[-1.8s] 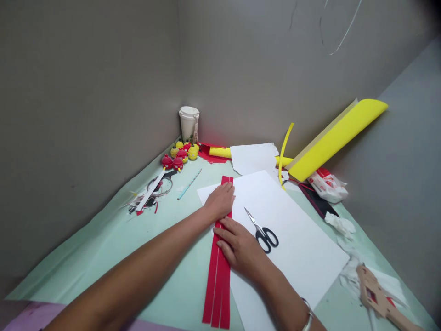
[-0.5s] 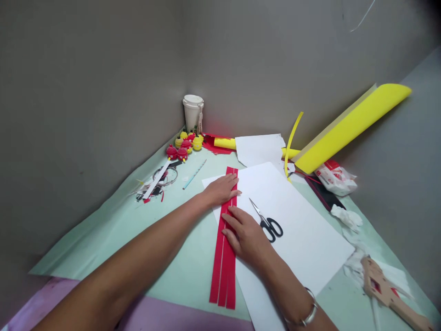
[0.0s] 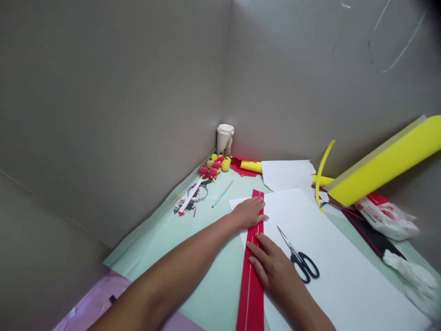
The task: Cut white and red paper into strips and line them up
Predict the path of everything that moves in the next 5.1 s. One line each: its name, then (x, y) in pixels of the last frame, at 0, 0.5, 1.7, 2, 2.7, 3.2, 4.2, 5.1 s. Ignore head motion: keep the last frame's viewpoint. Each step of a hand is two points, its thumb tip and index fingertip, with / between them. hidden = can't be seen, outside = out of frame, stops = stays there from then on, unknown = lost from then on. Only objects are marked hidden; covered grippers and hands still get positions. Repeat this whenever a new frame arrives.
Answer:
left hand: (268, 218)/(265, 205) (268, 218)/(265, 206) (268, 218)/(266, 206) (268, 218)/(266, 206) (268, 217)/(265, 205) (267, 217)/(266, 204) (254, 233)/(261, 223) (255, 234)/(262, 223)
right hand: (257, 256)/(248, 244) (256, 257)/(247, 245) (256, 258)/(248, 245) (256, 258)/(248, 245) (256, 256)/(248, 243) (256, 255)/(248, 244) (262, 248)/(257, 233) (261, 249)/(257, 233)

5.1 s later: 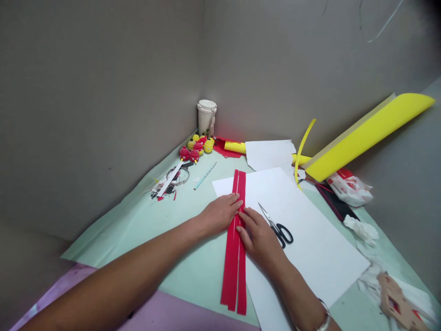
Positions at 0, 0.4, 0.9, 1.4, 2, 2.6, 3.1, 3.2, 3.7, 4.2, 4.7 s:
left hand: (236, 213)/(243, 203) (236, 213)/(243, 202) (237, 216)/(242, 204) (239, 206)/(245, 199) (262, 229)/(261, 219) (262, 233)/(261, 221) (261, 231)/(260, 224) (261, 230)/(261, 225) (245, 210)/(246, 207) (248, 225)/(250, 210) (247, 228)/(247, 213)
right hand: (241, 226)/(237, 212) (241, 225)/(237, 212) (239, 224)/(240, 203) (259, 207)/(249, 213) (253, 209)/(251, 235) (250, 211)/(250, 232) (248, 211)/(255, 236) (248, 211)/(255, 237) (269, 205)/(267, 224) (255, 211)/(249, 202) (247, 201)/(240, 197)

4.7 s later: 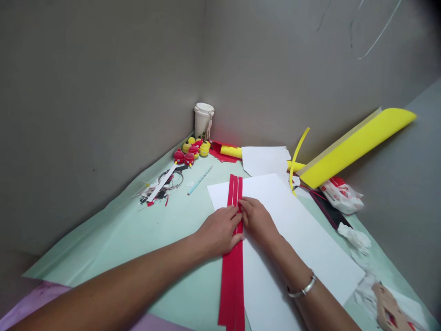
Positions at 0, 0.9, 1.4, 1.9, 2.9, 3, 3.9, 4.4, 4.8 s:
left hand: (244, 238)/(244, 221) (243, 237)/(243, 216) (243, 238)/(242, 215) (244, 238)/(245, 217) (240, 224)/(242, 218) (236, 214)/(241, 208) (234, 217)/(237, 202) (237, 219)/(236, 204) (240, 224)/(236, 204)

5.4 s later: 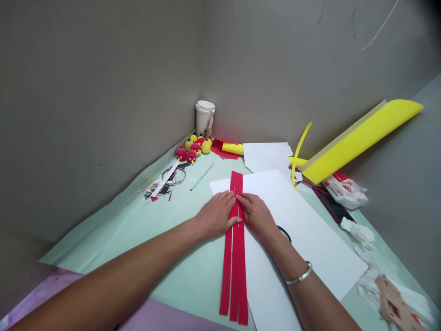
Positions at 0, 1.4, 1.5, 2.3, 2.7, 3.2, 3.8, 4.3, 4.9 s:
left hand: (240, 218)/(237, 198) (245, 236)/(239, 237) (245, 236)/(238, 237) (244, 238)/(237, 239) (242, 240)/(237, 239) (259, 296)/(249, 247) outside/(249, 255) outside/(246, 260) outside/(245, 259)

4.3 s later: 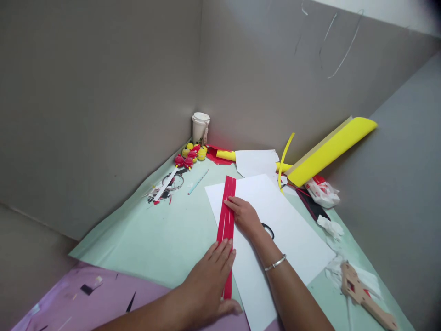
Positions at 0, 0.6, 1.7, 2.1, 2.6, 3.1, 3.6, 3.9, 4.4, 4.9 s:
left hand: (246, 314)/(237, 253) (244, 306)/(236, 252) (241, 296)/(235, 247) (240, 295)/(235, 247) (240, 306)/(233, 253) (234, 314)/(232, 263) (219, 322)/(228, 278) (218, 317)/(228, 278) (214, 315)/(226, 282) (213, 321)/(226, 290)

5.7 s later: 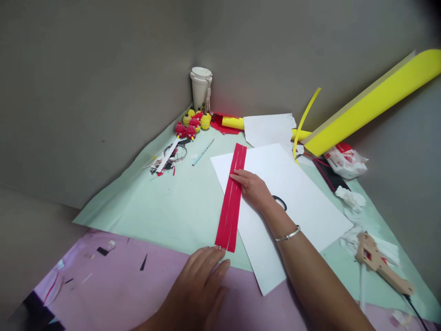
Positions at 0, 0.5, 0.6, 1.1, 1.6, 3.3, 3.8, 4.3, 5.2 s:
left hand: (215, 283)/(231, 265) (219, 279)/(232, 253) (221, 279)/(234, 253) (229, 282)/(234, 253) (229, 284)/(232, 253) unknown
right hand: (241, 182)/(230, 177) (241, 182)/(229, 177) (241, 182)/(229, 177) (241, 182)/(230, 177) (240, 181)/(230, 177) (239, 183)/(229, 179) (239, 183)/(228, 178) (240, 183)/(228, 178) (230, 187)/(228, 178)

